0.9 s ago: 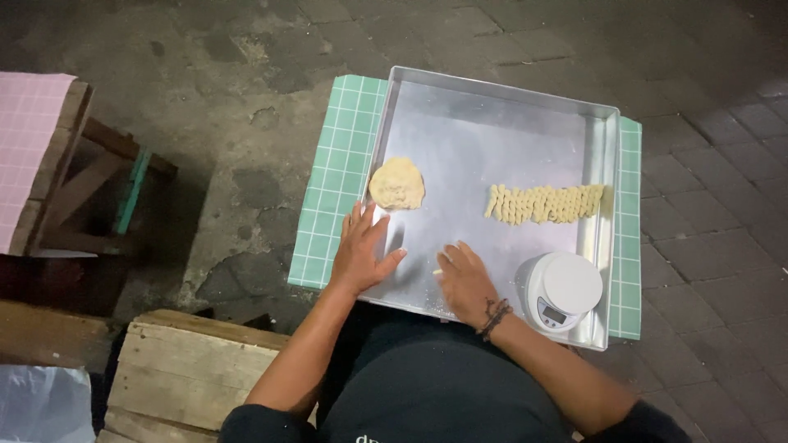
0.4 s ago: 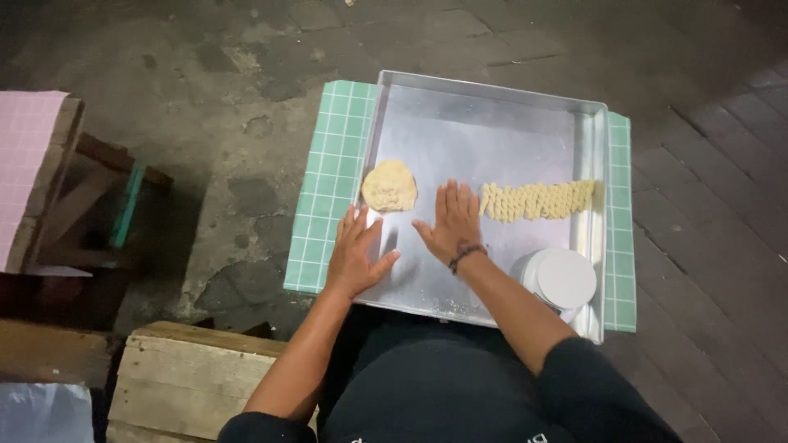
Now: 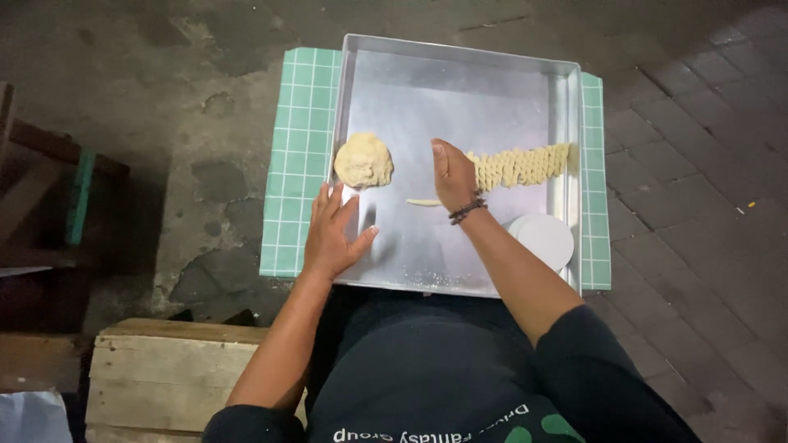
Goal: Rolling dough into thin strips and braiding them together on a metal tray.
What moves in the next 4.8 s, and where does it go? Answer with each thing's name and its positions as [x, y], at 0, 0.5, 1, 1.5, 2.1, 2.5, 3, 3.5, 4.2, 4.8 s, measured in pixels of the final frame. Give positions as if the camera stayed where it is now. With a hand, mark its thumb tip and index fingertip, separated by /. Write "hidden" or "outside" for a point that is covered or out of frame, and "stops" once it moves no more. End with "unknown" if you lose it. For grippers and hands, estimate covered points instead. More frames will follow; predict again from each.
thin dough strip: [425, 202] [413, 239] [406, 242] [413, 209] [411, 227] [409, 246] [413, 223] [416, 203] [415, 243] [418, 221]
right hand: [436, 149]/[430, 141] [415, 244]/[415, 241] [390, 251]/[406, 215] [391, 167]/[409, 135] [411, 230]/[414, 226] [395, 260]/[407, 225] [384, 190]/[412, 154] [420, 167]/[418, 169] [413, 248]/[414, 232] [384, 190]/[414, 154]

